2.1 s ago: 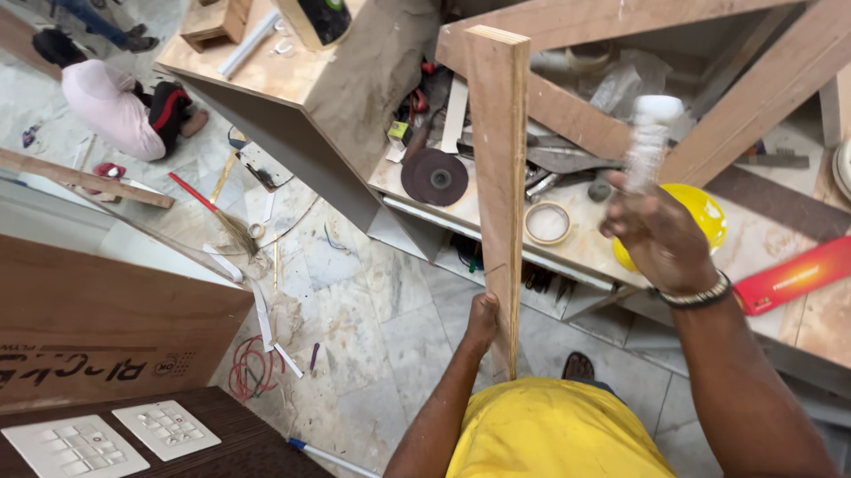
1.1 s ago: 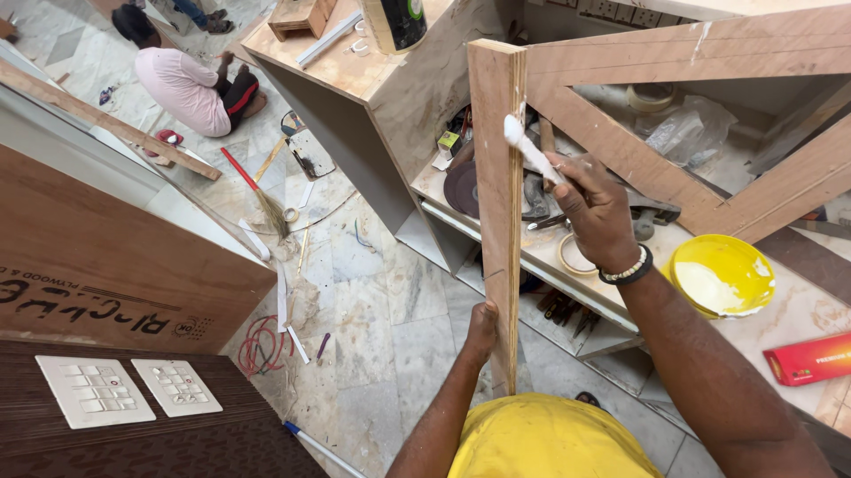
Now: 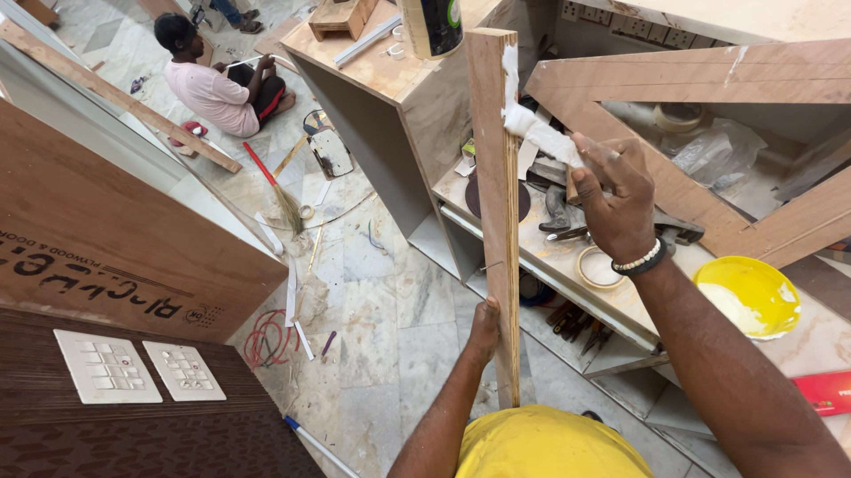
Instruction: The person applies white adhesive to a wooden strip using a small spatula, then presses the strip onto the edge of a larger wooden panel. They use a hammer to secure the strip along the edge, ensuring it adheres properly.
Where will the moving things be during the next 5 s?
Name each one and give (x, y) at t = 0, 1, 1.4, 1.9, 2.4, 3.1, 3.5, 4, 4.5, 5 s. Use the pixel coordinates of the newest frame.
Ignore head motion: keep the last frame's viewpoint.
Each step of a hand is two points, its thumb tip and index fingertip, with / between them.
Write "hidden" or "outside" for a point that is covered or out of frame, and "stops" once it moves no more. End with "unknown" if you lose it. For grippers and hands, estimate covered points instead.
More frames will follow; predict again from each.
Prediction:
long plywood strip: (500, 226) (466, 212) (464, 211) (461, 211) (463, 210) (457, 223) (460, 226) (463, 227) (467, 205) (421, 218)
small flat white spatula: (548, 139) (504, 160) (491, 178) (515, 241) (479, 133) outside outside (403, 98) (395, 86) (413, 135)
left hand: (489, 299)/(511, 311) (463, 271)/(493, 282) (461, 271)/(488, 276) (457, 272)/(485, 274) (458, 265)/(490, 274) (452, 279)/(485, 282) (454, 283)/(484, 278) (456, 283)/(486, 284) (399, 244)/(430, 242) (420, 271)/(454, 268)
right hand: (571, 169)/(578, 137) (541, 179)/(529, 176) (526, 188)/(517, 195) (554, 241)/(547, 250) (523, 138)/(512, 117) outside outside (461, 105)/(450, 76) (448, 106)/(430, 64) (452, 148)/(442, 121)

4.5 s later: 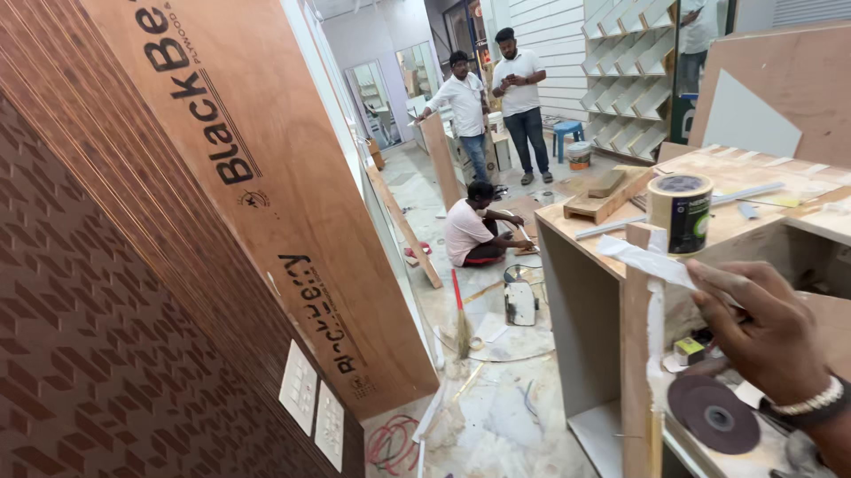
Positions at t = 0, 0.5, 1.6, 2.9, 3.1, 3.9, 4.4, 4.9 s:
long plywood strip: (644, 392) (588, 379) (558, 367) (545, 396) (559, 404) (545, 395) (524, 369) (509, 346)
small flat white spatula: (654, 264) (643, 303) (604, 393) (614, 407) (592, 327) (598, 431) (589, 383) (502, 275)
left hand: (559, 390)/(584, 407) (569, 427)/(600, 449) (541, 420)/(573, 451) (543, 466)/outside (553, 475)/outside (536, 435)/(568, 447) (515, 401)/(547, 418) (495, 377)/(527, 400)
right hand: (697, 295)/(694, 261) (677, 328)/(677, 304) (631, 419)/(628, 399) (642, 430)/(639, 411) (634, 360)/(630, 339) (627, 451)/(624, 431) (613, 406)/(612, 389) (526, 292)/(520, 279)

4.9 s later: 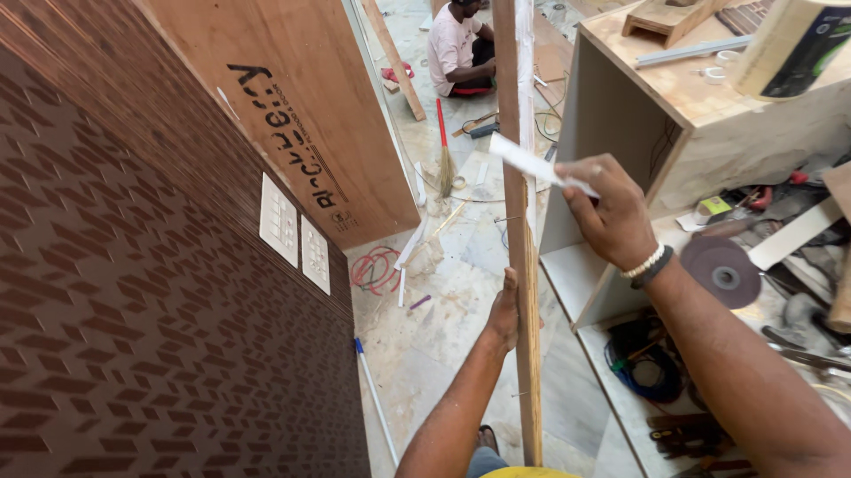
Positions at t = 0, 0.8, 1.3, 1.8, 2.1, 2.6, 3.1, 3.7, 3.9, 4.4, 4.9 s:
long plywood strip: (521, 239) (504, 188) (523, 186) (442, 172) (448, 182) (465, 290) (461, 293) (462, 299) (466, 299) (468, 307) (468, 308)
small flat white spatula: (535, 165) (562, 209) (585, 176) (555, 212) (546, 206) (448, 231) (425, 259) (490, 303) (456, 249) (446, 280) (514, 347)
left hand: (504, 274)/(534, 294) (490, 202)/(517, 221) (512, 202)/(537, 224) (445, 203)/(466, 213) (433, 187)/(466, 187) (445, 291)/(476, 296) (444, 303)/(485, 311) (447, 304)/(483, 321) (451, 307)/(490, 323) (448, 308)/(490, 317) (447, 305)/(484, 310)
right hand: (565, 189)/(559, 172) (578, 232)/(580, 219) (606, 205)/(605, 192) (572, 232)/(572, 220) (566, 222)/(564, 207) (465, 241)/(462, 231) (453, 261)/(444, 252) (510, 308)/(506, 300) (480, 258)/(474, 251) (472, 289)/(464, 279) (530, 372)/(524, 365)

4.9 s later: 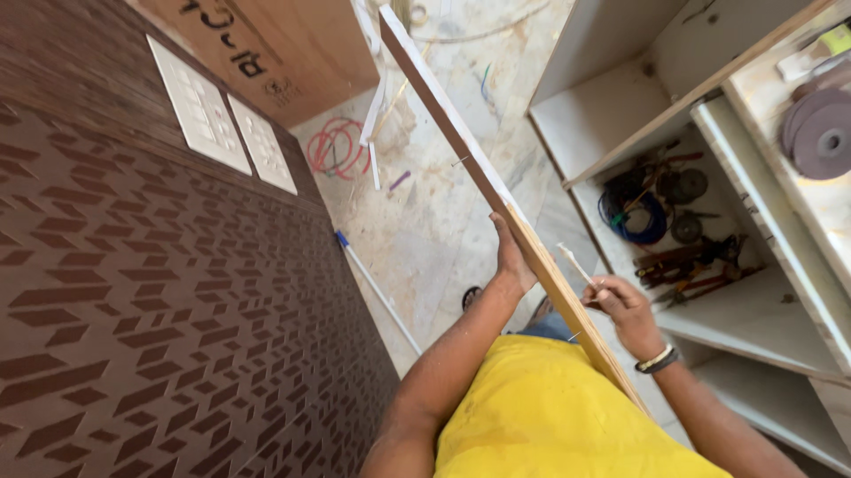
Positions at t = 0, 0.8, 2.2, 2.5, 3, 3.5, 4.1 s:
long plywood strip: (512, 219) (527, 224) (537, 207) (543, 199) (554, 186) stops
small flat white spatula: (577, 267) (529, 149) (524, 135) (522, 181) (612, 240) (547, 131) (587, 227)
left hand: (487, 220)/(529, 218) (518, 226)/(547, 232) (526, 209)/(555, 209) (530, 206)/(557, 205) (541, 190)/(571, 195) (542, 194)/(573, 196) (532, 191)/(560, 198)
right hand: (600, 296)/(589, 286) (555, 163)/(550, 153) (560, 144)/(552, 137) (562, 175)/(552, 169) (639, 254)/(634, 240) (582, 141)/(576, 133) (612, 245)/(606, 231)

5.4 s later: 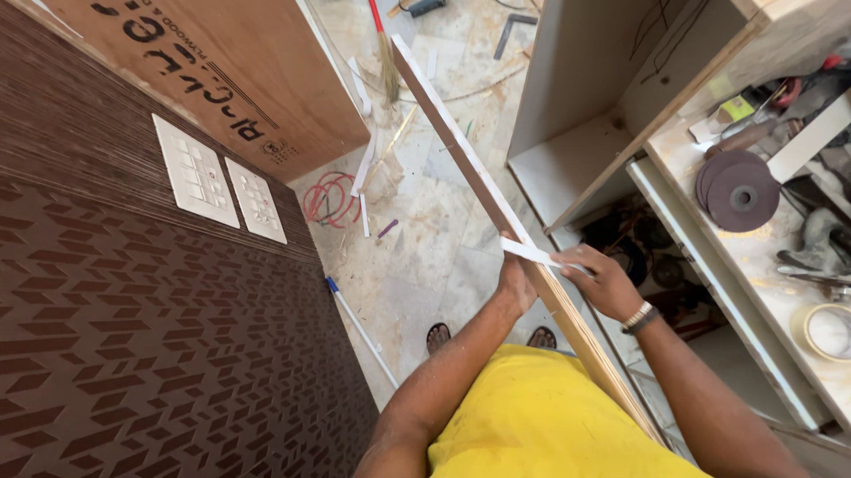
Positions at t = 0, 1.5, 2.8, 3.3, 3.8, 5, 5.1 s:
long plywood strip: (516, 236) (519, 247) (524, 250) (497, 255) (506, 275) (501, 267) (499, 267)
small flat white spatula: (533, 254) (586, 289) (541, 276) (595, 291) (551, 219) (519, 231) (517, 230)
left hand: (501, 238)/(534, 240) (506, 246)/(536, 250) (506, 248)/(533, 251) (459, 217)/(490, 215) (453, 225)/(474, 223) (459, 237)/(493, 235) (459, 239)/(489, 233)
right hand: (563, 274)/(556, 260) (615, 310)/(607, 295) (569, 294)/(561, 281) (620, 312)/(607, 303) (586, 240)/(577, 231) (552, 245)/(539, 241) (553, 242)/(539, 239)

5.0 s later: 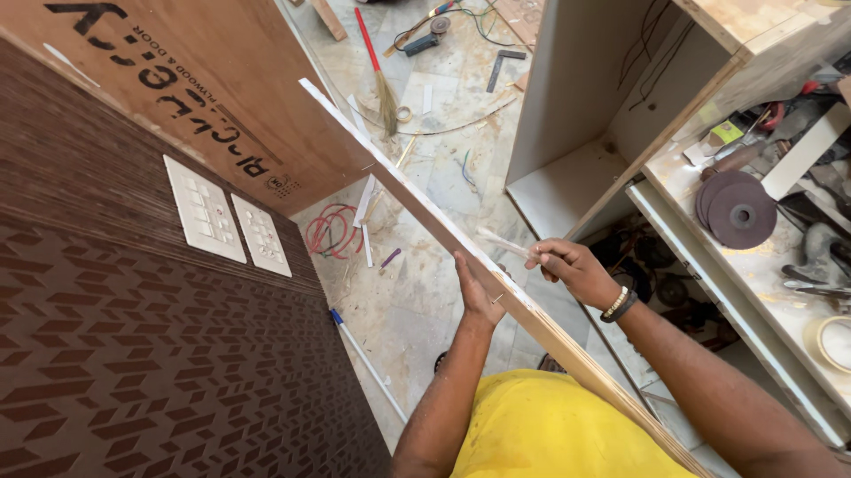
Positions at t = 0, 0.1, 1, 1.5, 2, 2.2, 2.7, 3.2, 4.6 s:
long plywood strip: (495, 281) (493, 282) (489, 286) (493, 290) (489, 285) (496, 288) (492, 290) (494, 285) (562, 238)
small flat white spatula: (509, 246) (507, 245) (508, 254) (482, 268) (567, 317) (524, 262) (489, 286) (603, 298) outside
left hand: (453, 255)/(485, 251) (452, 257)/(481, 249) (446, 262)/(477, 253) (448, 262)/(476, 249) (441, 260)/(478, 256) (454, 265)/(488, 260) (447, 263)/(479, 258) (448, 252)/(468, 240) (535, 216)/(562, 239)
right hand: (542, 257)/(529, 254) (542, 254)/(529, 252) (541, 267)/(526, 263) (515, 279)/(505, 270) (604, 327)/(591, 316) (561, 276)/(552, 266) (533, 286)/(516, 279) (639, 319)/(630, 306) outside

